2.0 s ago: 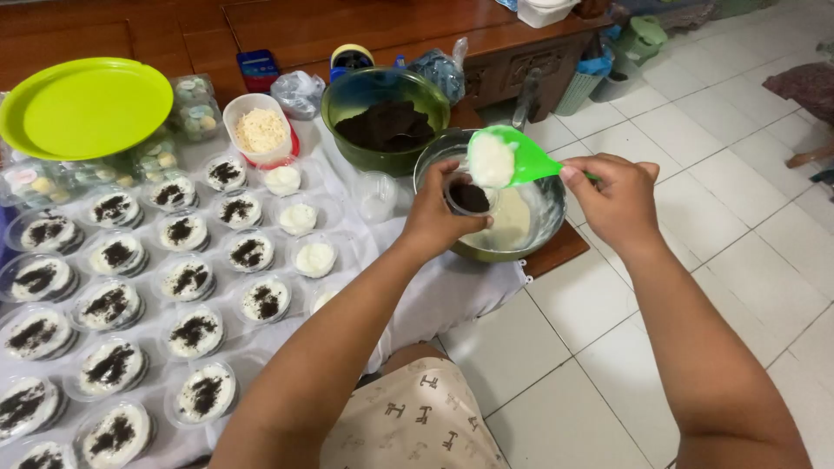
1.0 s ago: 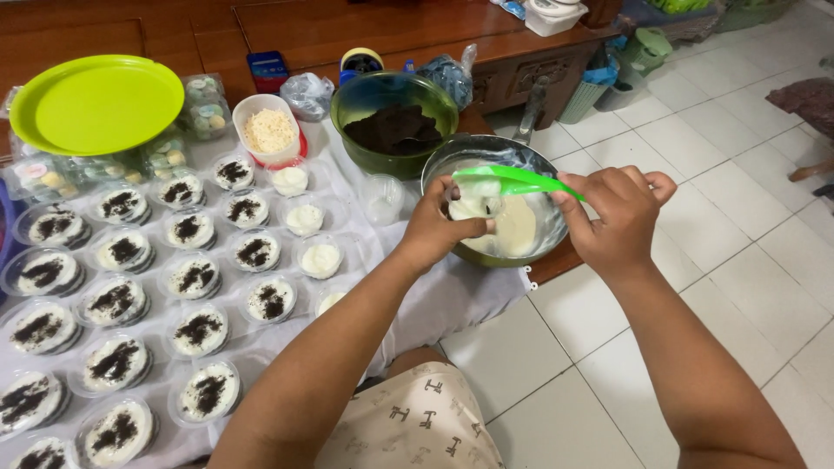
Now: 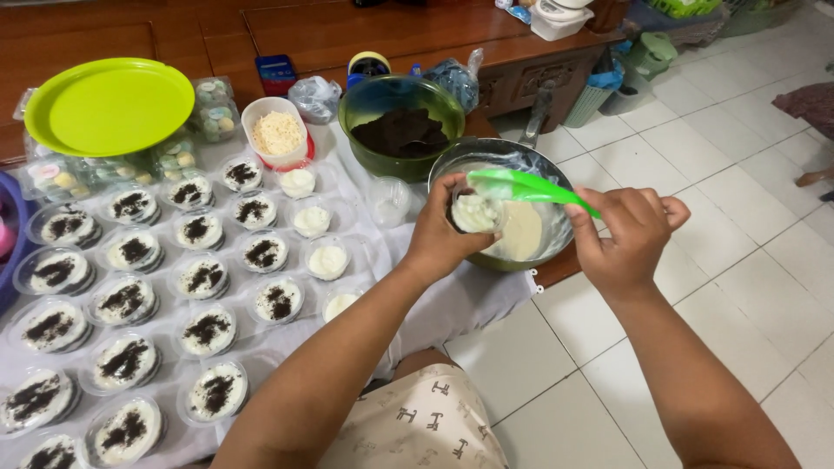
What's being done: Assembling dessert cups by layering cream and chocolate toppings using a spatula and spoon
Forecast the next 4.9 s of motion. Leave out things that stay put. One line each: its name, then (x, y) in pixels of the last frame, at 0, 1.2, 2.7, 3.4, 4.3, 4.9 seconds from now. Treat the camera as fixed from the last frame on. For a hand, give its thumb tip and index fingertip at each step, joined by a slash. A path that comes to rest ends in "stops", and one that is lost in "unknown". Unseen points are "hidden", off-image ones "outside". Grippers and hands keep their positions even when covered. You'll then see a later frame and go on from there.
green plastic spatula: (532, 189) (549, 177) (413, 237) stops
metal spoon: (425, 149) (425, 149) (414, 143) (365, 143) (320, 185) (405, 141)
clear plastic dessert cup: (476, 211) (449, 221) (333, 201) (324, 200) stops
left hand: (491, 240)/(463, 179) (465, 248)/(434, 197) (359, 224)/(312, 174) (352, 219)/(305, 177) stops
right hand: (568, 196)/(573, 188) (586, 193)/(592, 192) (456, 134)/(463, 138) (428, 148)/(431, 149) (397, 180)/(411, 179) (449, 133)/(455, 136)

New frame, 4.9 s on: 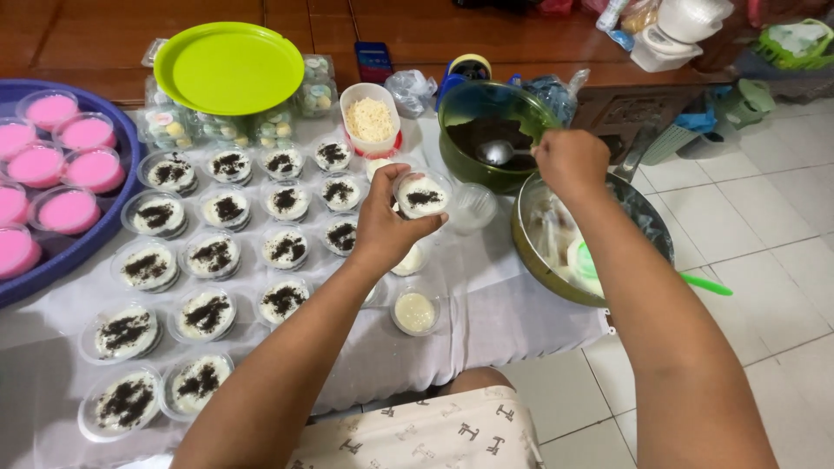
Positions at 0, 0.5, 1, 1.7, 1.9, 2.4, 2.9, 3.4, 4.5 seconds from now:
metal spoon: (507, 152) (511, 132) (435, 180) (448, 171) (500, 127) hidden hidden hidden hidden
clear plastic dessert cup: (422, 197) (415, 197) (416, 202) (415, 197) (422, 200) (330, 256) (360, 331) (359, 339) (364, 340)
left hand: (445, 219)/(407, 170) (438, 219)/(399, 172) (447, 220)/(400, 172) (445, 216)/(402, 173) (452, 229)/(414, 175) (355, 292)/(320, 219) (377, 359)/(336, 317) (370, 381)/(332, 329) (433, 334)/(409, 292)
right hand: (542, 151)/(547, 154) (548, 151)/(555, 153) (484, 190)/(494, 192) (500, 187)/(510, 188) (545, 153)/(552, 155) (504, 166)/(520, 145) (392, 281)/(423, 224) (414, 268)/(433, 220) (476, 261)/(483, 213)

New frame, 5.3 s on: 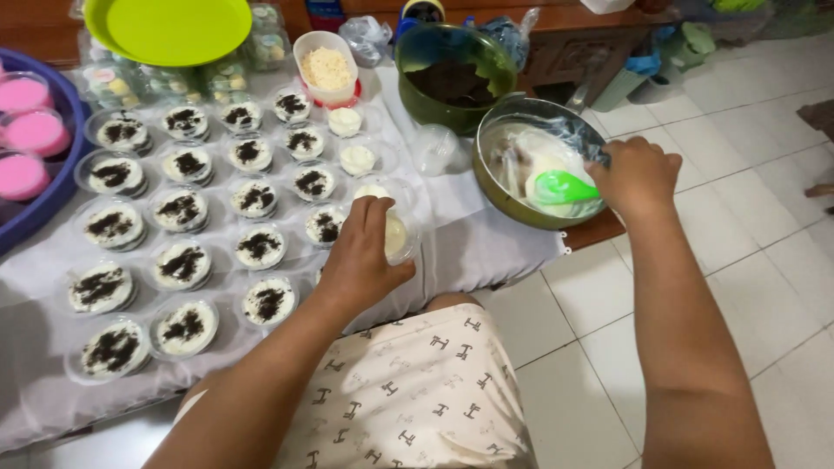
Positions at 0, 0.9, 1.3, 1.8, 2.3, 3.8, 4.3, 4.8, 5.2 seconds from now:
metal spoon: hidden (470, 77) (473, 89) (478, 71) (468, 62) (431, 129) (432, 127) (435, 124) (437, 119)
clear plastic dessert cup: (392, 234) (392, 234) (393, 227) (395, 124) (433, 80) (405, 132) (404, 126) stops
left hand: (404, 263)/(391, 201) (400, 270)/(389, 203) (404, 265)/(391, 195) (420, 144)/(382, 97) (458, 94)/(426, 57) (427, 164)/(396, 105) (428, 156)/(392, 100) (426, 153)/(392, 99) (413, 159)/(388, 85)
right hand: (589, 168)/(604, 156) (502, 55)/(506, 62) (492, 92)/(498, 96) (508, 82)/(508, 88) (506, 77)/(507, 78) (474, 136)/(479, 135) (472, 139)/(477, 136) (477, 137)/(481, 135) (480, 133)/(485, 131)

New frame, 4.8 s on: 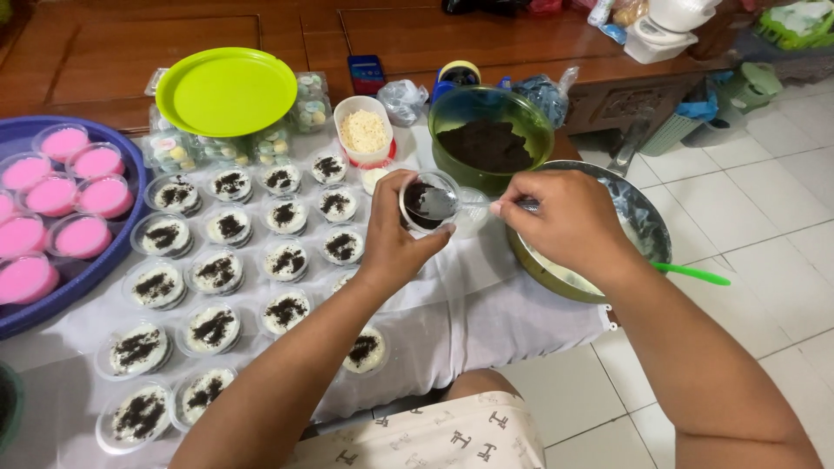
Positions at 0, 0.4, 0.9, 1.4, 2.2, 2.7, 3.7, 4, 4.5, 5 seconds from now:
green plastic spatula: (675, 270) (675, 270) (675, 270) (675, 270) (675, 270) (648, 252) (639, 226) (678, 215) (730, 194) (733, 201)
metal spoon: (456, 205) (458, 201) (459, 199) (461, 200) (504, 172) (529, 156) stops
clear plastic dessert cup: (429, 201) (432, 198) (433, 195) (431, 198) (408, 204) (472, 240) (482, 244) (529, 218) (575, 218) (566, 221)
left hand: (450, 228)/(415, 175) (437, 233)/(411, 162) (441, 229)/(408, 155) (454, 226)/(405, 158) (426, 234)/(404, 154) (487, 274)/(480, 208) (502, 281)/(483, 214) (550, 249)/(522, 190) (589, 254)/(570, 191) (586, 249)/(558, 193)
right hand: (503, 215)/(507, 212) (505, 210)/(511, 208) (505, 210)/(509, 210) (510, 210)/(515, 213) (516, 151)/(530, 150) (660, 247)/(659, 252) (625, 230)/(623, 230) (665, 229)/(665, 231) (682, 217)/(694, 213) (673, 221)/(688, 214)

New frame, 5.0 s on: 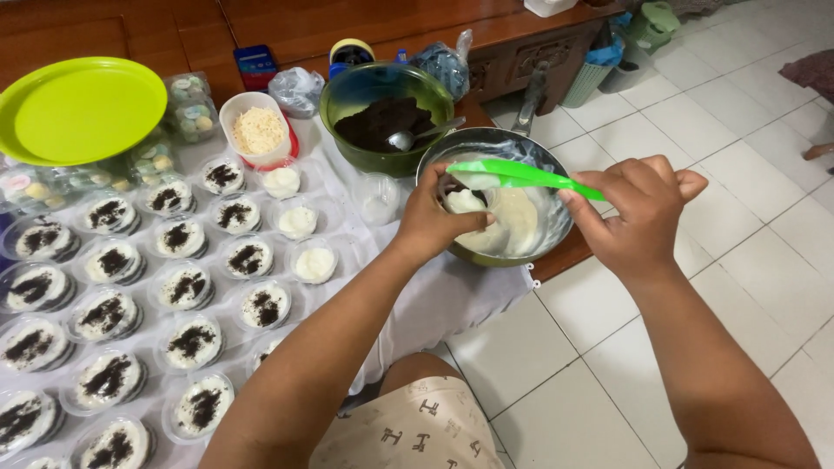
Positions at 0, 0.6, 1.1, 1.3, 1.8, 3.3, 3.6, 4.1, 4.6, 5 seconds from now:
green plastic spatula: (521, 175) (524, 181) (529, 183) (530, 186) (533, 189) (530, 177) (521, 180) (531, 168) (542, 218) (496, 226)
clear plastic dessert cup: (465, 198) (463, 199) (471, 201) (471, 201) (469, 205) (459, 208) (459, 206) (461, 209) (427, 218) (384, 235)
left hand: (486, 224)/(455, 170) (481, 223)/(456, 174) (489, 221)/(461, 178) (488, 229)/(464, 170) (490, 229)/(458, 178) (478, 237)/(449, 177) (479, 233)/(448, 179) (478, 239)/(447, 182) (456, 240)/(412, 192) (412, 239)/(374, 213)
right hand: (559, 184)/(571, 175) (566, 192)/(579, 183) (567, 197)/(577, 189) (567, 201)/(579, 191) (577, 207)/(584, 200) (569, 186)/(577, 188) (562, 187)/(571, 189) (577, 191)/(579, 192) (580, 221)/(584, 220) (504, 161)/(515, 150)

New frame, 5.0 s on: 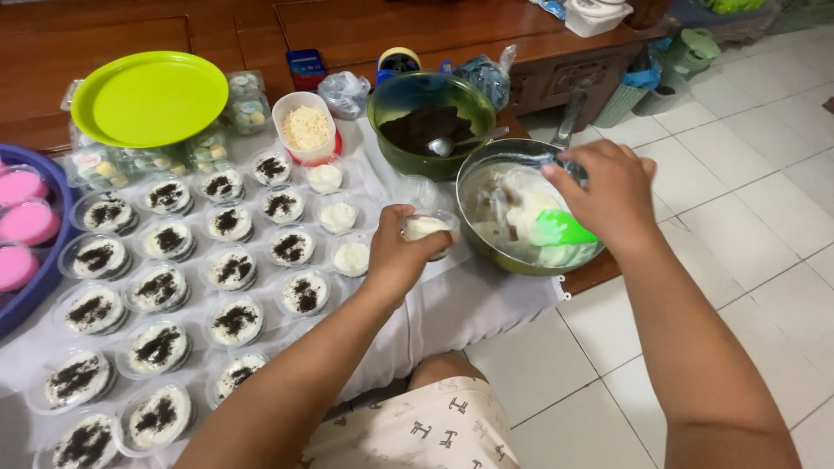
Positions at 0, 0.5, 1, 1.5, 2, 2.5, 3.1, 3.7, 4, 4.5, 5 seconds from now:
metal spoon: (457, 143) (457, 152) (470, 131) (449, 149) (464, 133) (405, 176) (428, 160) (451, 135) (438, 134) (393, 173) (426, 154)
clear plastic dessert cup: (427, 233) (399, 215) (381, 209) (376, 208) (374, 206) (373, 204) (372, 203) (367, 197) (368, 199) stops
left hand: (456, 239)/(417, 212) (421, 245)/(383, 188) (399, 225)/(366, 191) (395, 226)/(361, 189) (392, 225)/(357, 187) (395, 225)/(360, 181) (395, 224)/(362, 177) (391, 220)/(356, 176) (390, 221)/(357, 175) (390, 219)/(356, 175) (388, 228)/(355, 178)
right hand: (549, 172)/(560, 162) (486, 139)/(491, 147) (510, 125)/(512, 131) (477, 138)/(480, 137) (500, 140)/(501, 139) (459, 181)/(454, 177) (477, 177)/(474, 174) (488, 134)/(490, 134) (484, 146)/(483, 142) (448, 180)/(447, 178) (475, 176)/(476, 175)

